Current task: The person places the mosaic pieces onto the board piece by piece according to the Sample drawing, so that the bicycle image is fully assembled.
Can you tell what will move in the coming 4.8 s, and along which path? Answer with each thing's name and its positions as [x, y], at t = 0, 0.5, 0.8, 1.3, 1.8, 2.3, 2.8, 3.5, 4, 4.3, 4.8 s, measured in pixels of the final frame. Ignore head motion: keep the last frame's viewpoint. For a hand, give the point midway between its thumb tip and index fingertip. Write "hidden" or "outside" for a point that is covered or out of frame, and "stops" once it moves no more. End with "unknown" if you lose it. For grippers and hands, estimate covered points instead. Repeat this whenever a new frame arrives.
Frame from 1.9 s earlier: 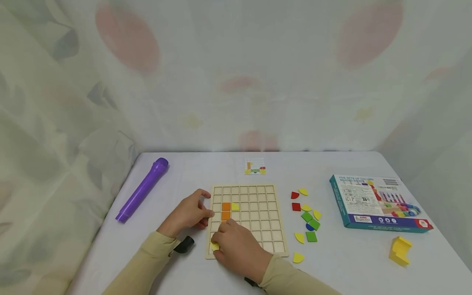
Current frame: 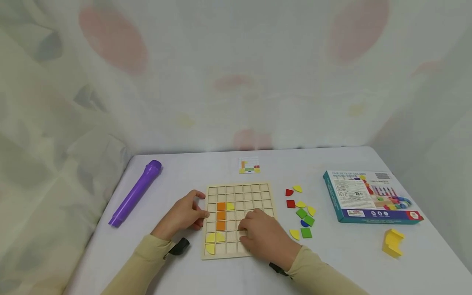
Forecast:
yellow quarter-circle tile: [301, 205] [301, 205] [301, 205] [302, 203] [300, 203] [248, 224] [221, 246] stops
right hand: [236, 236] [284, 214] [296, 207] [296, 207] [293, 207] [242, 226] [213, 250] [214, 249] [214, 248] [226, 239] [281, 236]

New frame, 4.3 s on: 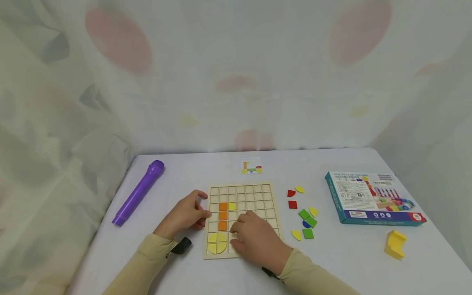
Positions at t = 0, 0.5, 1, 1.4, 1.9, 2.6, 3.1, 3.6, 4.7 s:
green square tile: [308, 234] [309, 234] [310, 234] [312, 235] [302, 232] [241, 230] [233, 234] stops
right hand: [227, 239] [283, 236] [299, 239] [304, 241] [295, 236] [237, 232] [227, 236] [226, 239] [241, 232]

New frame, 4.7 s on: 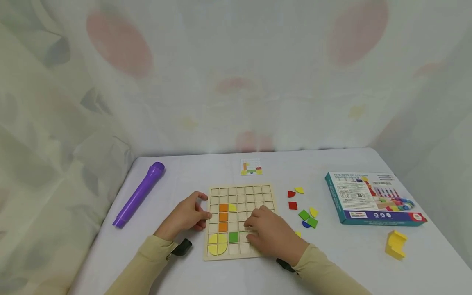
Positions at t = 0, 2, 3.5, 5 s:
green square tile: [312, 222] [315, 222] [244, 236] [243, 236]
right hand: [242, 233] [309, 226] [240, 238] [243, 233]

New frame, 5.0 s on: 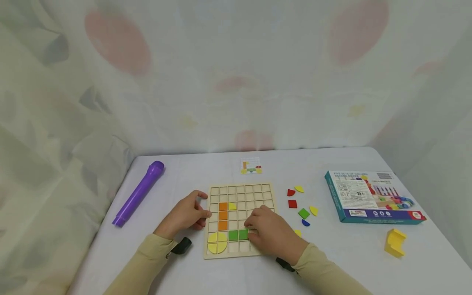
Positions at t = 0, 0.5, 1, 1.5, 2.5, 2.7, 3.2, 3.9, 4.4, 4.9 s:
green square tile: [304, 213] [304, 213] [304, 213] [305, 211] [262, 227] [257, 231] [254, 233] stops
right hand: [243, 232] [280, 220] [298, 216] [300, 215] [256, 230] [252, 233] stops

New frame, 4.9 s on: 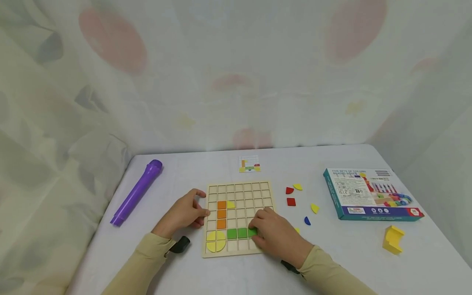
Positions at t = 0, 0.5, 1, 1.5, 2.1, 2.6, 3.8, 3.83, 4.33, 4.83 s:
red quarter-circle tile: [289, 190] [289, 190] [289, 190] [284, 189] [283, 192] [265, 212] [262, 222] stops
right hand: [248, 234] [262, 215] [287, 196] [281, 193] [278, 195] [261, 216] [257, 224] [257, 224] [270, 211] [287, 202]

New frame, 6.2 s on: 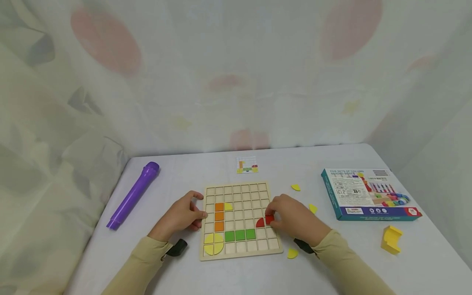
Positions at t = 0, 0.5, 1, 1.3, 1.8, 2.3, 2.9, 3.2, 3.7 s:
yellow quarter-circle tile: [313, 208] [313, 208] [313, 208] [313, 208] [313, 208] [313, 208] [313, 209] [311, 211] [301, 211]
right hand: [265, 223] [265, 224] [267, 220] [283, 223] [297, 249] [310, 234] [306, 211] [306, 213] [295, 216]

